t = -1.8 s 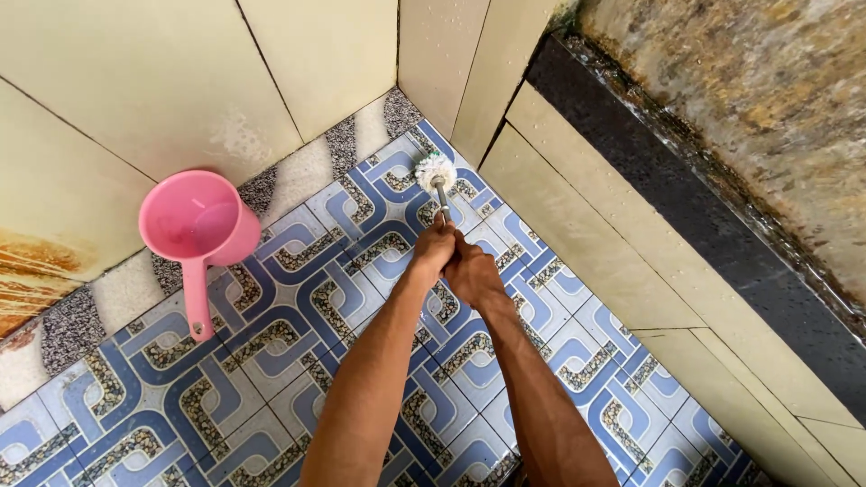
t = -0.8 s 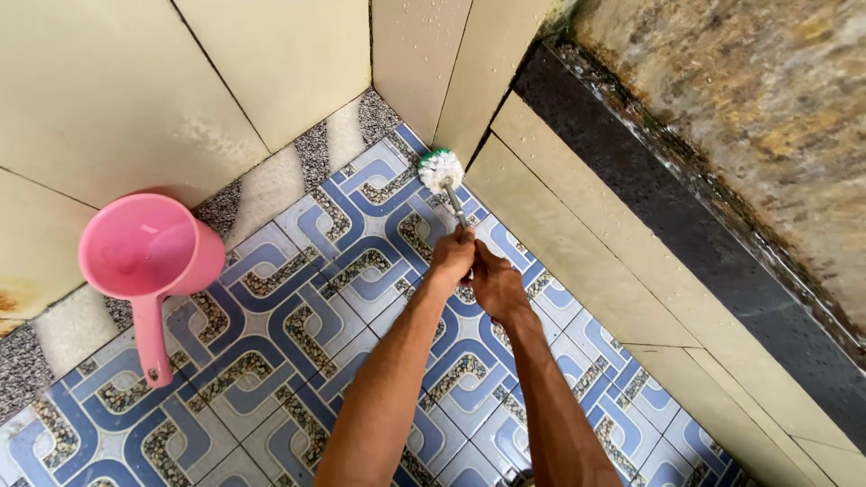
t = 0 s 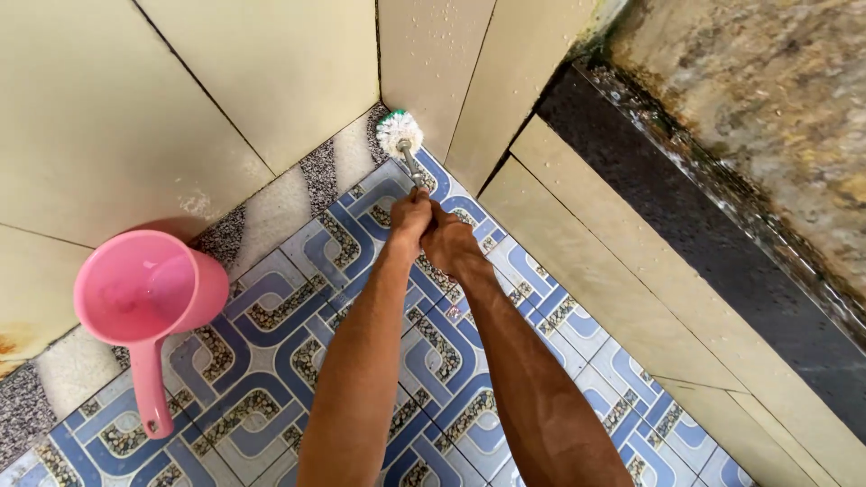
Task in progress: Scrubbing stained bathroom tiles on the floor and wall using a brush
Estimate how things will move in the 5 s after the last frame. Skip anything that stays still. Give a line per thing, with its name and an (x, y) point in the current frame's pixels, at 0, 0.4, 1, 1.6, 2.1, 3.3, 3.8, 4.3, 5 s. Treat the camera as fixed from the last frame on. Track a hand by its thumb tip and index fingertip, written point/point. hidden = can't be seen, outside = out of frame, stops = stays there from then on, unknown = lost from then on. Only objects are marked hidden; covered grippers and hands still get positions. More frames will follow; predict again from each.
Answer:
white and green scrub brush: (406, 149) (385, 141) (367, 213) (262, 269) (433, 220) (440, 228) (396, 221) (388, 209) (369, 208)
left hand: (427, 191)/(436, 202) (403, 181)/(413, 190) (394, 251)/(403, 244) (299, 298)/(279, 285) (451, 259)/(450, 258) (457, 269)/(445, 255) (417, 264)/(404, 252) (408, 250)/(412, 244) (389, 252)/(384, 241)
right hand: (422, 224)/(428, 199) (397, 220)/(407, 186) (401, 292)/(404, 258) (313, 354)/(310, 317) (450, 320)/(455, 279) (462, 327)/(467, 280) (426, 316)/(424, 273) (413, 305)/(415, 261) (398, 302)/(398, 262)

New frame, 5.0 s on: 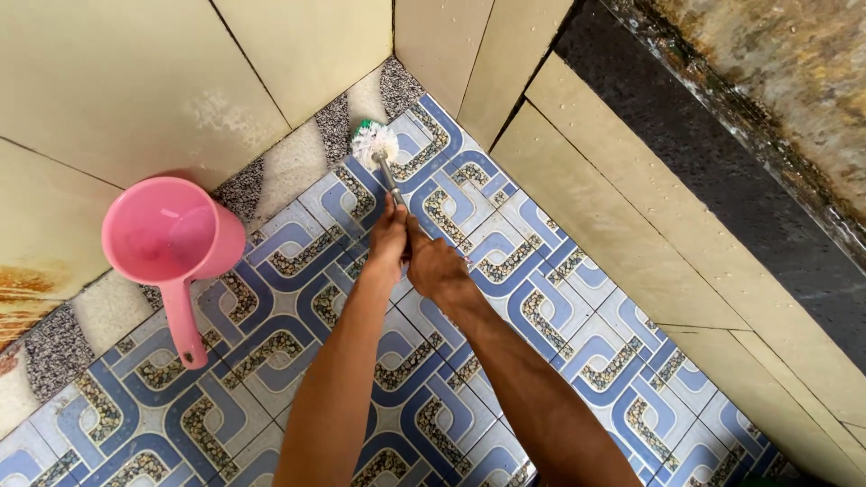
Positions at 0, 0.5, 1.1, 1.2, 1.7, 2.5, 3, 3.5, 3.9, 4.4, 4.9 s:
white and green scrub brush: (382, 160) (454, 153) (522, 197) (498, 171) (449, 130) (455, 238) (333, 191) (372, 232) (468, 229) (440, 158) (413, 205)
left hand: (402, 206)/(397, 196) (466, 192)/(469, 199) (538, 240)/(526, 226) (515, 212)/(502, 207) (464, 167)/(464, 175) (484, 258)/(492, 262) (372, 226)/(364, 213) (407, 273)/(392, 258) (489, 270)/(483, 271) (450, 201)/(446, 193) (434, 247)/(427, 234)
right hand: (411, 253)/(412, 213) (464, 246)/(474, 203) (557, 295)/(555, 249) (534, 269)/(532, 223) (488, 230)/(479, 170) (513, 300)/(506, 280) (379, 277)/(371, 251) (425, 328)/(417, 288) (501, 326)/(496, 298) (459, 249)/(466, 247) (455, 306)/(450, 266)

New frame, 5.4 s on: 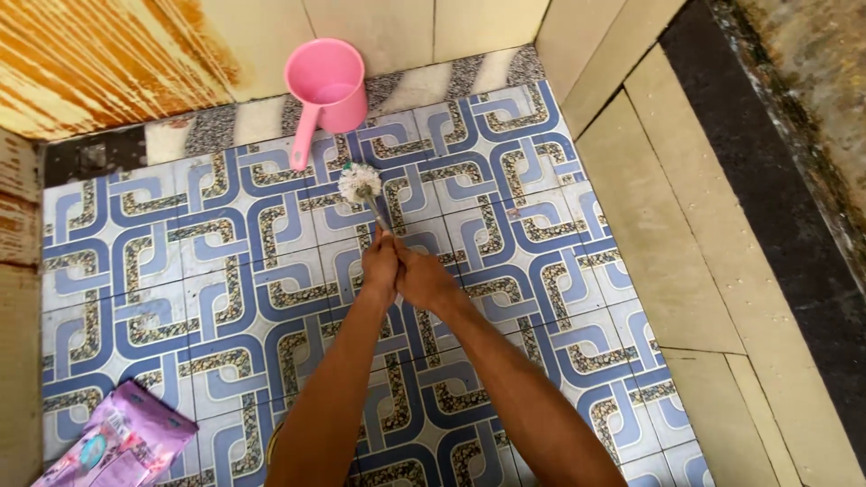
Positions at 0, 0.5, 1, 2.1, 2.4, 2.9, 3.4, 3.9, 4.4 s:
white and green scrub brush: (367, 195) (380, 161) (490, 135) (480, 117) (480, 98) (485, 146) (460, 203) (458, 120) (457, 115)
left hand: (388, 233)/(392, 224) (398, 199)/(407, 206) (500, 181)/(502, 180) (487, 160)/(487, 174) (489, 144)/(483, 140) (490, 190)/(490, 187) (467, 260)/(462, 241) (471, 168)/(463, 155) (471, 159)/(455, 150)
right hand: (397, 261)/(392, 231) (397, 229)/(397, 202) (495, 209)/(499, 186) (478, 188)/(483, 169) (481, 163)/(482, 150) (483, 221)/(494, 191) (464, 290)/(471, 265) (463, 195)/(469, 173) (466, 195)/(471, 174)

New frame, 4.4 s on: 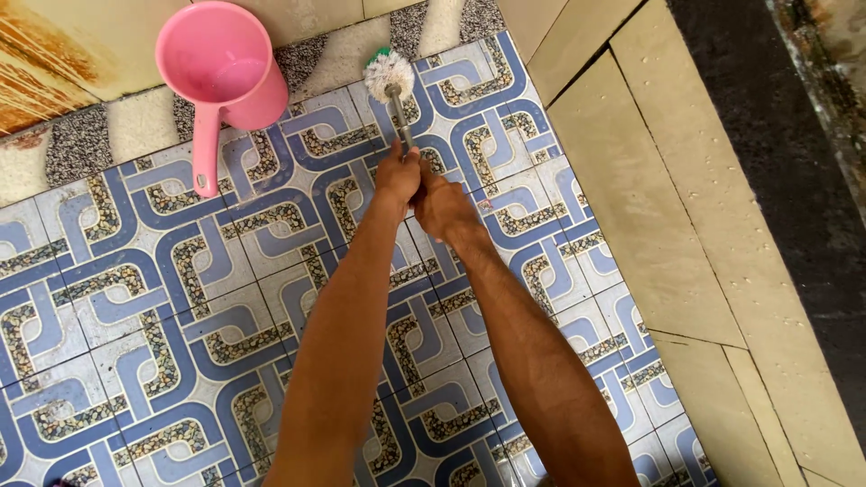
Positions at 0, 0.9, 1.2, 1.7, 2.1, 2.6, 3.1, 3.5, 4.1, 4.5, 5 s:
white and green scrub brush: (394, 95) (344, 90) (343, 87) (411, 166) (528, 165) (331, 198) (205, 228) (432, 154) (502, 174) (401, 182) (542, 173)
left hand: (417, 145)/(398, 134) (370, 140)/(357, 126) (369, 137)/(355, 123) (431, 213)/(434, 218) (532, 210)/(524, 208) (359, 236)/(360, 228) (249, 255)/(268, 263) (446, 194)/(449, 204) (499, 220)/(501, 225) (412, 224)/(419, 226) (542, 218)/(539, 222)
right hand: (417, 197)/(420, 169) (376, 187)/(377, 152) (375, 190)/(375, 149) (440, 272)/(440, 239) (529, 270)/(544, 234) (371, 293)/(370, 255) (265, 316)/(254, 270) (452, 251)/(458, 215) (501, 277)/(526, 239) (425, 292)/(435, 246) (545, 279)/(559, 239)

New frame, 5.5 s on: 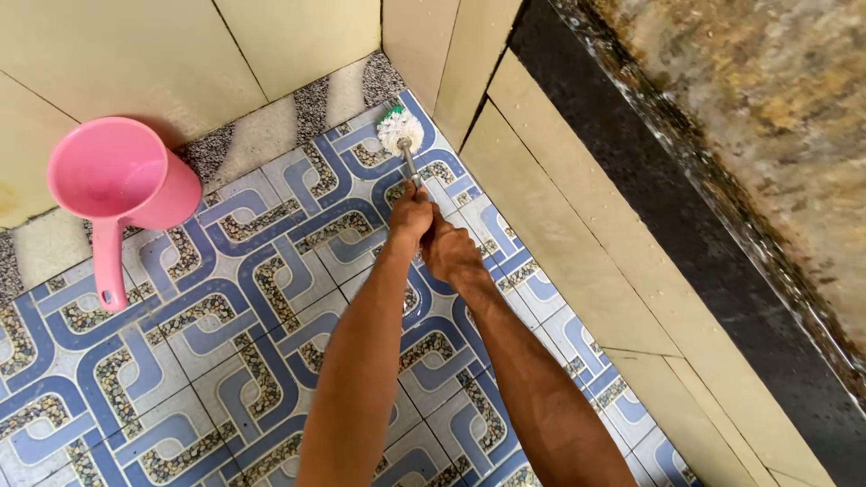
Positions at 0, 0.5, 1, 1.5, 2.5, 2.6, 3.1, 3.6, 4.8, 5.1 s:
white and green scrub brush: (405, 146) (372, 139) (319, 250) (197, 312) (287, 162) (249, 172) (378, 165) (298, 245) (381, 235) (230, 326)
left hand: (422, 187)/(417, 186) (390, 181)/(396, 183) (346, 288)/(357, 289) (242, 335)/(262, 338) (322, 195)/(340, 213) (284, 204)/(307, 218) (408, 198)/(420, 225) (333, 280)/(356, 288) (406, 261)/(390, 247) (271, 339)/(285, 340)
right hand: (424, 243)/(428, 206) (392, 236)/(397, 190) (371, 349)/(363, 302) (267, 405)/(258, 354) (330, 246)/(321, 238) (298, 253)/(284, 230) (406, 259)/(406, 234) (352, 337)/(339, 314) (431, 324)/(425, 309) (298, 416)/(279, 378)

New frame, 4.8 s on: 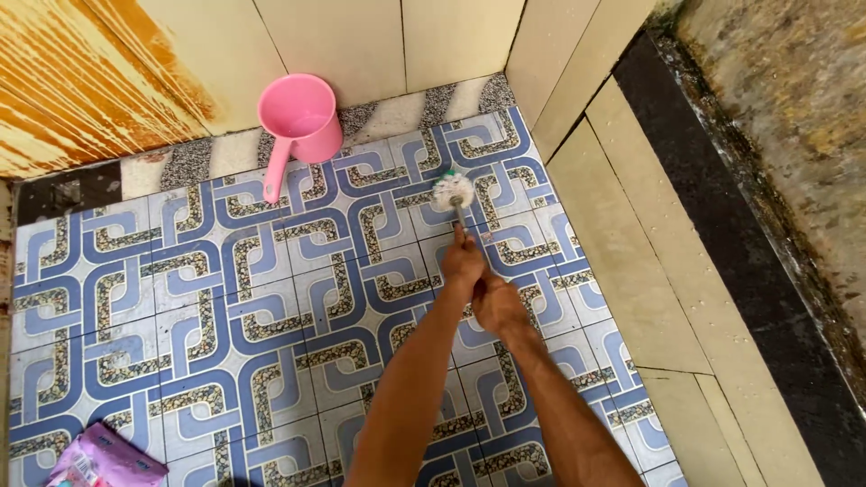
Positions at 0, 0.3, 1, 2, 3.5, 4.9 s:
white and green scrub brush: (457, 204) (323, 231) (514, 211) (417, 209) (190, 248) (364, 109)
left hand: (469, 238)/(459, 223) (345, 259)/(352, 267) (523, 248)/(521, 250) (435, 239)/(431, 239) (233, 277)/(237, 270) (377, 146)/(373, 142)
right hand: (478, 285)/(476, 273) (353, 310)/(348, 278) (519, 304)/(526, 275) (445, 287)/(445, 262) (226, 326)/(223, 286) (368, 186)/(374, 177)

